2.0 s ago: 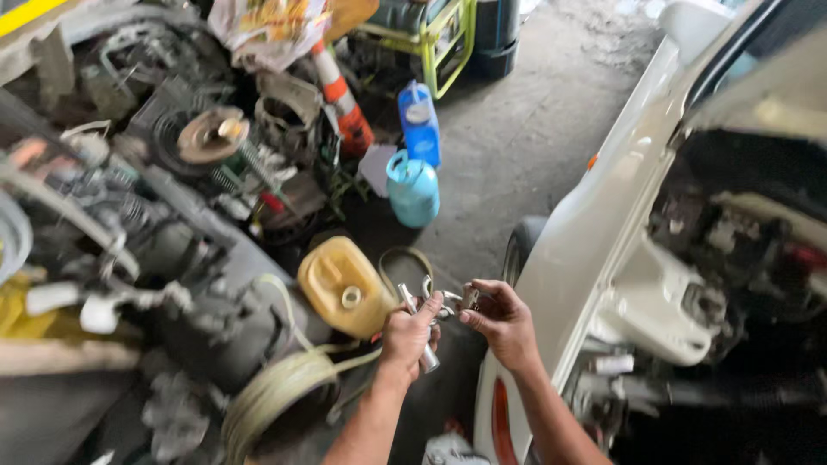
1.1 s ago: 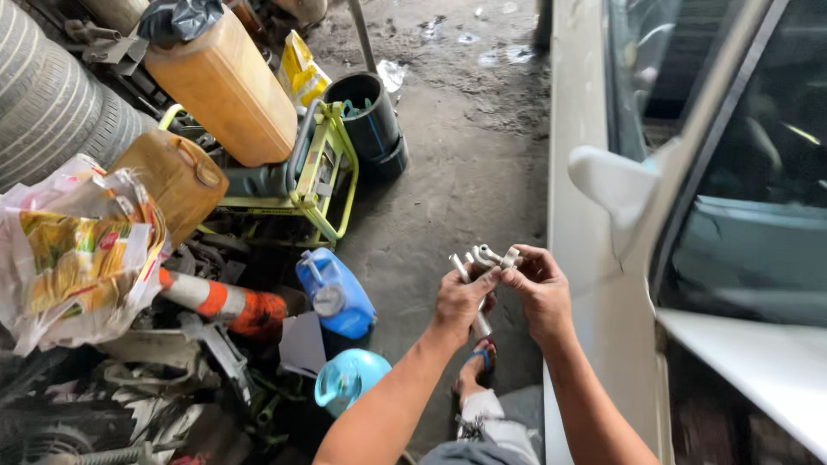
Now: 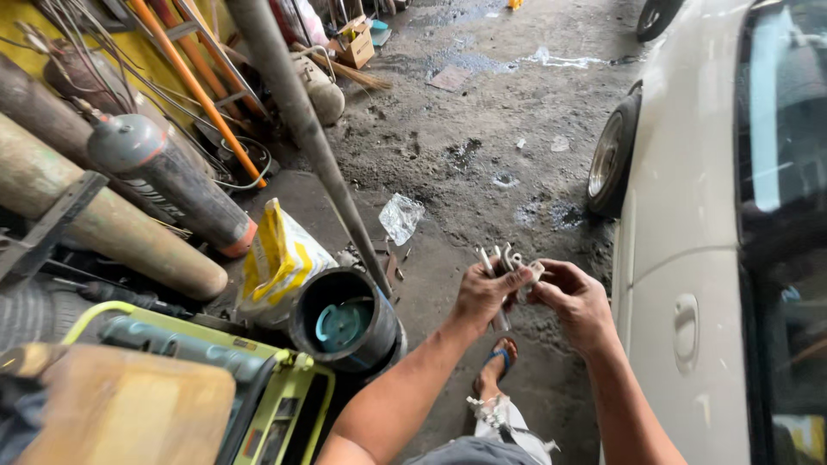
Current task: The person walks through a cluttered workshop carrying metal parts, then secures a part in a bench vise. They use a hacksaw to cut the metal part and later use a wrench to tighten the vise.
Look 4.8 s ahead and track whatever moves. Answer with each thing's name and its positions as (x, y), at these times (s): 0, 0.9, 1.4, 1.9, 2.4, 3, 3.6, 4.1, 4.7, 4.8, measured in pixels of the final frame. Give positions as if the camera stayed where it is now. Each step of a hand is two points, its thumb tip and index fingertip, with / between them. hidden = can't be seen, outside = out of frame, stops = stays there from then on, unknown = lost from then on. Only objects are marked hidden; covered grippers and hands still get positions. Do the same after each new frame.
bunch of small metal pipe fittings: (496, 275) (433, 23) outside outside outside outside outside outside outside outside
metal pipe fitting with flange block: (530, 269) (438, 1) outside outside outside outside outside outside outside outside
short metal sleeve: hidden (443, 36) outside outside outside outside outside stops
thin straight metal tube: (486, 262) (413, 16) outside outside outside outside outside outside outside outside
left hand: (524, 275)/(523, 278) outside/(435, 8) outside outside outside outside outside outside outside outside
right hand: (539, 282)/(535, 263) outside/(482, 1) outside outside outside outside outside outside outside outside

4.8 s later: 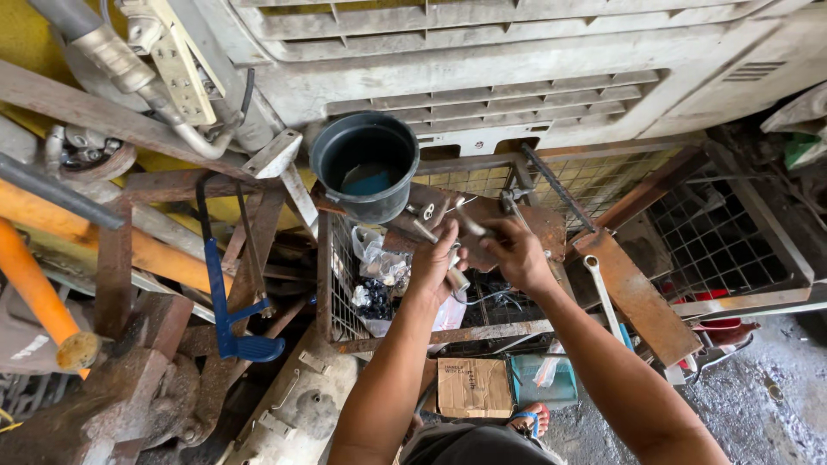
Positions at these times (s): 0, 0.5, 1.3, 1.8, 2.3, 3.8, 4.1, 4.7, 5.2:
bunch of small metal pipe fittings: (451, 261) (419, 279) (427, 254) (451, 226) (472, 219) (482, 206) (458, 206) (362, 247) (365, 238)
curved metal pipe fitting: (469, 222) (437, 188) (431, 189) stops
short metal sleeve: (457, 279) (425, 296) (439, 270) (511, 207) hidden hidden (522, 223) stops
short metal sleeve: hidden hidden hidden hidden (477, 225) hidden hidden (504, 220) (504, 220)
thin straight metal tube: (425, 232) (395, 250) (412, 226) (422, 212) hidden hidden hidden (402, 238) (404, 226)
left hand: (451, 225)/(457, 228) (419, 245)/(431, 246) (410, 223)/(423, 220) (442, 204)/(455, 204) (461, 199)/(472, 194) (499, 210)/(481, 168) (471, 210)/(458, 170) (387, 249)/(392, 259) (387, 237)/(393, 247)
right hand: (483, 241)/(487, 224) (448, 199)/(453, 185) (444, 269)/(453, 259) (506, 237)/(502, 220) (478, 236)/(487, 224) (510, 214)/(496, 216) (486, 216)/(472, 214) (410, 238)/(404, 228) (404, 227)/(401, 219)

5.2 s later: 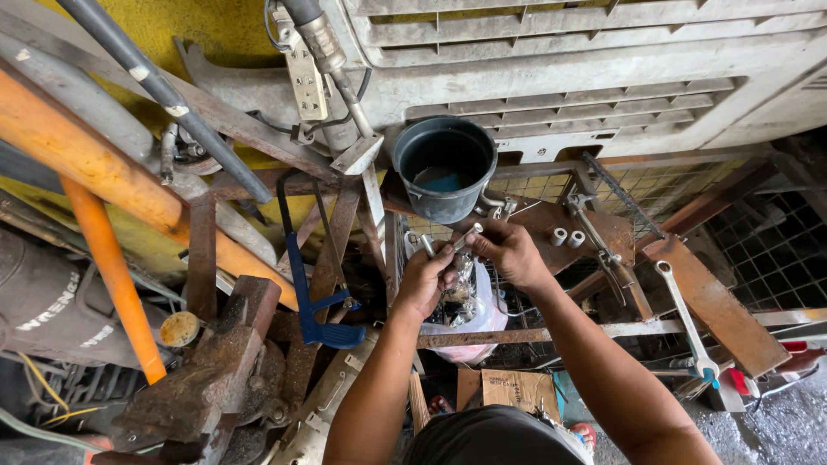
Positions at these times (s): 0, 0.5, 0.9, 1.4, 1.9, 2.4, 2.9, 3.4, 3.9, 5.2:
bunch of small metal pipe fittings: (428, 247) (424, 244) (447, 239) (494, 234) (453, 226) (430, 246) (433, 238) (512, 221) (516, 257) (100, 464)
thin straight metal tube: (467, 236) (473, 226) (478, 249) (516, 237) (482, 206) (455, 214) (495, 215) (543, 227) (530, 273) (242, 407)
left hand: (450, 247)/(454, 256) (416, 227)/(436, 221) (447, 218)/(454, 208) (473, 232)/(481, 250) (438, 223)/(455, 233) (422, 246)/(432, 241) (448, 234)/(434, 221) (520, 236)/(520, 234) (525, 276)/(528, 269) (118, 463)/(116, 453)
right hand: (469, 237)/(464, 229) (467, 231)/(466, 224) (468, 253)/(468, 245) (493, 243)/(493, 229) (467, 214)/(463, 201) (459, 207)/(458, 197) (509, 206)/(504, 194) (538, 222)/(528, 206) (536, 260)/(527, 243) (274, 407)/(267, 388)

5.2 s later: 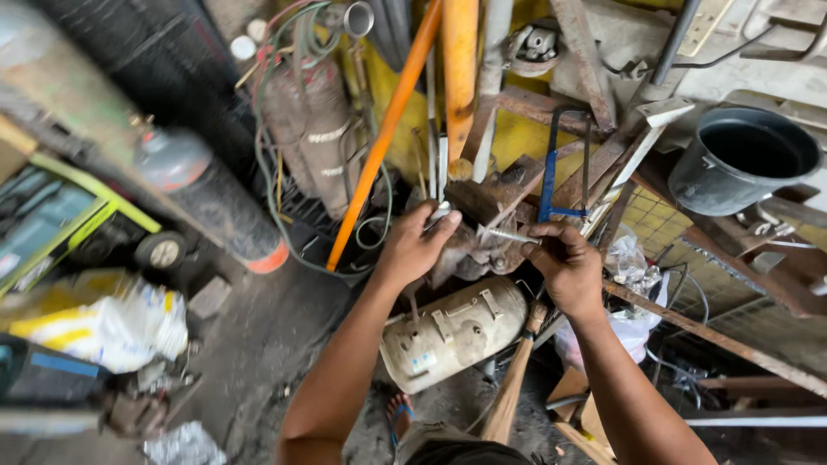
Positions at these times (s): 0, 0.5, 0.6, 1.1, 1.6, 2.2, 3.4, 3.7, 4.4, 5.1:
bunch of small metal pipe fittings: (441, 212) (481, 213) (487, 215) (490, 216) (484, 225) hidden hidden hidden hidden hidden
thin straight metal tube: (510, 236) (501, 232) (504, 235) (496, 237) (495, 241) (540, 248) (561, 249) (558, 248) (554, 246) (551, 244)
bench vise handle bar: (412, 304) hidden hidden hidden hidden hidden (399, 279) (428, 288) (406, 259) (453, 327)
left hand: (455, 215)/(444, 213) (483, 223)/(489, 212) (486, 224)/(491, 215) (485, 222)/(492, 216) (478, 233)/(484, 227) (512, 264)/(544, 263) (528, 268)/(563, 270) (525, 267)/(560, 270) (521, 263)/(552, 267) (518, 261)/(552, 265)
right hand: (530, 249)/(535, 234) (509, 249)/(520, 237) (511, 252)/(522, 241) (502, 256)/(510, 246) (507, 263)/(516, 253) (512, 260)/(537, 255) (384, 309)/(412, 273) (451, 361)/(505, 333) (409, 301)/(467, 276) (504, 376)/(535, 381)

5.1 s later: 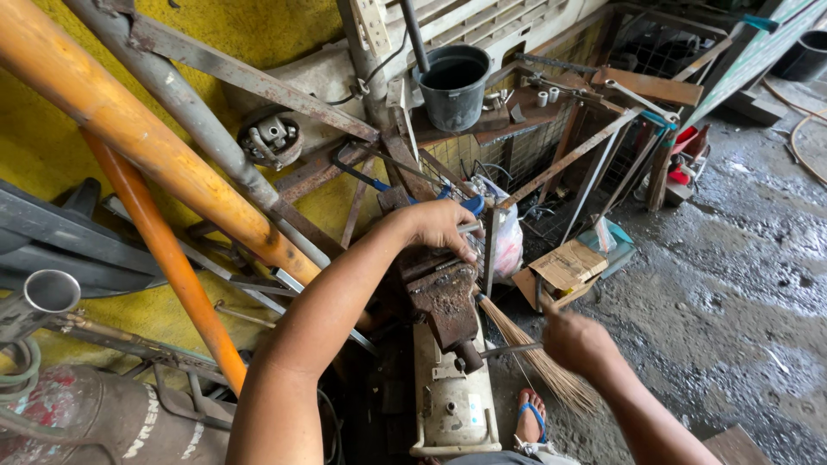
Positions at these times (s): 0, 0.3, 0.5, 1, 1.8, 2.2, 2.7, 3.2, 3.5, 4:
bunch of small metal pipe fittings: hidden hidden hidden hidden (346, 261) (421, 229) hidden hidden hidden hidden
thin straight metal tube: (469, 227) (469, 231) (471, 234) (464, 230) (471, 250) stops
blue hacksaw: (388, 178) (388, 178) (388, 178) (388, 178) (423, 161) (503, 200) (536, 294) (558, 355) (520, 311) (537, 324)
bench vise handle bar: (507, 350) (493, 354) (492, 358) (488, 348) (488, 360) stops
left hand: (469, 262)/(479, 239) (472, 266)/(478, 239) (473, 268)/(480, 241) (478, 264)/(477, 243) (368, 250)/(355, 271) (437, 237)/(428, 233) (462, 230)/(446, 224) (460, 225)/(434, 218) (465, 225)/(438, 212) (464, 230)/(446, 218)
right hand: (540, 330)/(547, 307) (497, 300)/(490, 319) (491, 307)/(484, 322) (486, 290)/(483, 299) (472, 162)/(467, 161) (560, 301)/(558, 294) (580, 383)/(576, 382) (591, 448)/(591, 448) (545, 378)/(543, 366) (554, 390)/(543, 379)

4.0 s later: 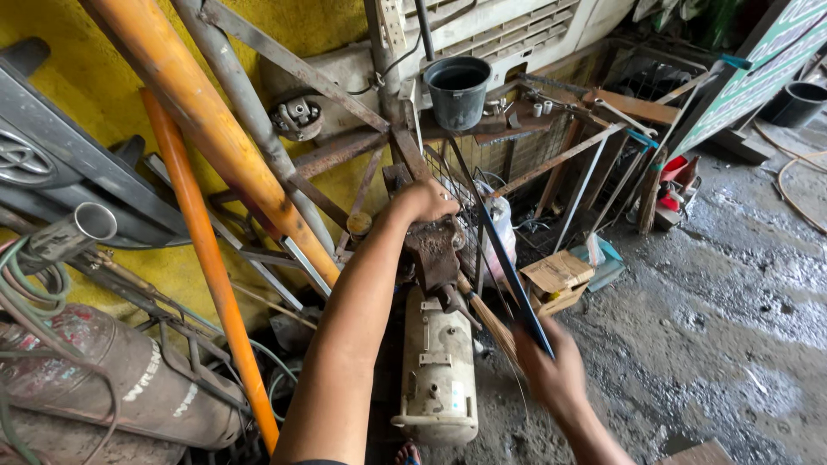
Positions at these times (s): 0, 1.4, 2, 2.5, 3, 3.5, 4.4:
blue hacksaw: (498, 248) (464, 184) (467, 178) (460, 176) (461, 175) (466, 178) (503, 257)
left hand: (454, 206)/(440, 199) (460, 211)/(429, 210) (459, 212)/(432, 200) (458, 210)/(428, 209) (461, 212)/(433, 201) (457, 211)/(429, 209) (461, 214)/(427, 210)
right hand: (514, 323)/(507, 319) (486, 266)/(487, 288) (485, 254)/(486, 279) (482, 255)/(482, 275) (482, 249)/(487, 271) (490, 253)/(493, 274) (543, 342)/(540, 360)

